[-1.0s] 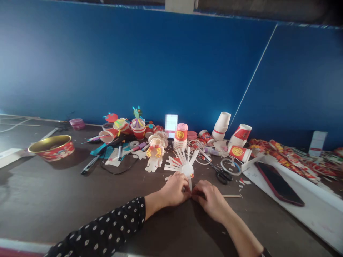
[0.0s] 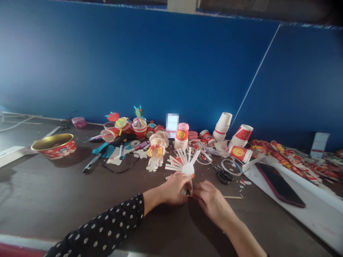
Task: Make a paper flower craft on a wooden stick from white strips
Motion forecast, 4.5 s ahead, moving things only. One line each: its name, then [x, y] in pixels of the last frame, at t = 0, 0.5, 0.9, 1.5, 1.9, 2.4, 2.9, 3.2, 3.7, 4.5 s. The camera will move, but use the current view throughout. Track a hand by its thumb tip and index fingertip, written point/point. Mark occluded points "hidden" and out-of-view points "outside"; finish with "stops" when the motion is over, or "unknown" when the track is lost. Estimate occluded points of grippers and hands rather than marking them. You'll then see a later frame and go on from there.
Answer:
thin wooden stick: [219, 197] [219, 196] [218, 196] [219, 195] [218, 195] [218, 194] [217, 193] [217, 191] stops
left hand: [187, 198]/[191, 193] [190, 195]/[191, 197] [189, 195]/[191, 198] [190, 197]/[191, 196] [190, 195]/[191, 197] [190, 194]/[191, 195] [188, 193]/[191, 188] [187, 192]/[190, 186] [189, 189]/[189, 190] [188, 189]/[190, 188]
right hand: [197, 194]/[192, 199] [200, 192]/[195, 198] [201, 191]/[196, 199] [199, 193]/[194, 199] [199, 197]/[195, 202] [197, 199]/[195, 203] [197, 194]/[193, 194] [196, 191]/[193, 192] stops

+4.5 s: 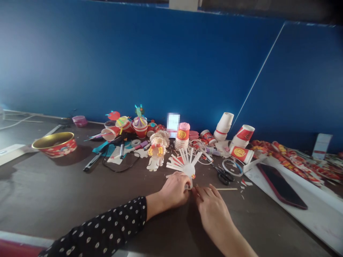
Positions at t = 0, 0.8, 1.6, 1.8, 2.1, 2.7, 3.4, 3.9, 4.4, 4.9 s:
thin wooden stick: [217, 189] [216, 187] [215, 186] [216, 185] [215, 185] [214, 184] stops
left hand: [188, 189]/[191, 188] [190, 188]/[189, 186] [190, 188]/[190, 185] [188, 188]/[189, 180] [187, 186]/[190, 181] [190, 182]/[191, 186] [189, 181]/[190, 184] [189, 179]/[190, 183] [190, 178]/[188, 183] [192, 177]/[189, 182]
right hand: [199, 198]/[192, 191] [198, 192]/[193, 188] [199, 195]/[191, 190] [198, 194]/[192, 190] [196, 191]/[191, 187] [202, 196]/[191, 183] [200, 192]/[191, 181] [204, 195]/[193, 180] [203, 191]/[194, 180] [201, 187]/[194, 180]

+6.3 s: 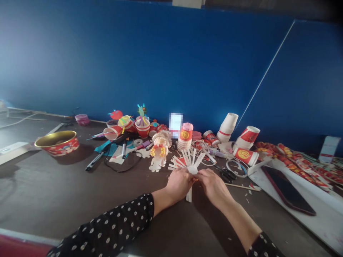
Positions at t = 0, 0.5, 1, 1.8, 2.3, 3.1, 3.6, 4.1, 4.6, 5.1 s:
thin wooden stick: [237, 186] [237, 186] [237, 186] [233, 186] [226, 191] [221, 194] [222, 198] stops
right hand: [199, 179]/[192, 178] [198, 178]/[196, 184] [197, 178]/[191, 180] [218, 181]/[215, 180] [211, 184]/[211, 189] [205, 193]/[203, 196] [203, 192]/[202, 197] [203, 193]/[201, 197] [201, 194]/[201, 200] [205, 194]/[202, 199]

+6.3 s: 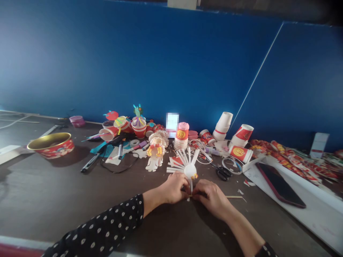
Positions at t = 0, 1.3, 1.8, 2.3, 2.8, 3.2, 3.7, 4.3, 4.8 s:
left hand: [188, 197]/[190, 198] [192, 198]/[192, 197] [191, 196]/[192, 197] [192, 196]/[192, 198] [191, 193]/[192, 198] [188, 194]/[192, 191] [191, 192]/[192, 190] [190, 194]/[191, 194] [191, 199]/[189, 198]
right hand: [196, 195]/[193, 198] [201, 194]/[194, 199] [202, 193]/[198, 200] [201, 191]/[198, 199] [203, 201]/[193, 200] [200, 197]/[192, 197] [200, 197]/[192, 195] [197, 197]/[191, 197] [197, 197]/[193, 199]

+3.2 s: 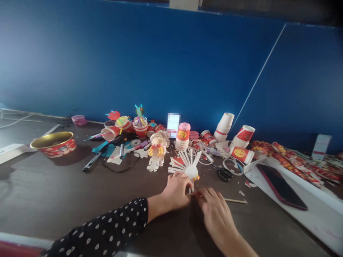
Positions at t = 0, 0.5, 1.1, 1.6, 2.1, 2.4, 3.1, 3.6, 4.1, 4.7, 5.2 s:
thin wooden stick: [222, 199] [221, 198] [222, 201] [219, 199] [217, 199] [221, 207] [221, 208] [222, 208] [223, 211] [224, 212] [223, 209]
left hand: [189, 195]/[192, 191] [192, 192]/[193, 191] [191, 195]/[192, 195] [192, 200]/[190, 199] [187, 200]/[186, 200] [195, 202]/[193, 197] [194, 202]/[191, 201] [192, 205]/[192, 201] [192, 200]/[193, 202] stops
right hand: [201, 198]/[193, 198] [201, 198]/[192, 195] [198, 198]/[192, 198] [197, 197]/[194, 200] [197, 198]/[194, 201] [197, 197]/[196, 202] [197, 199]/[196, 201] [200, 201]/[197, 203] [200, 202]/[196, 207] [204, 203]/[197, 208] [204, 209]/[194, 206]

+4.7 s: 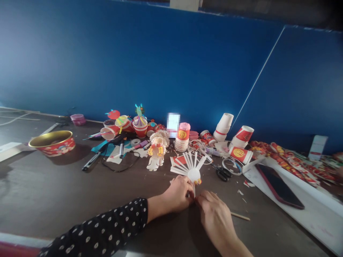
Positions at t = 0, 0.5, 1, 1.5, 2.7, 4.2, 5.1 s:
right hand: [204, 202]/[197, 207] [204, 208]/[193, 205] [203, 206]/[192, 201] [198, 200]/[193, 202] [198, 201]/[197, 206] stops

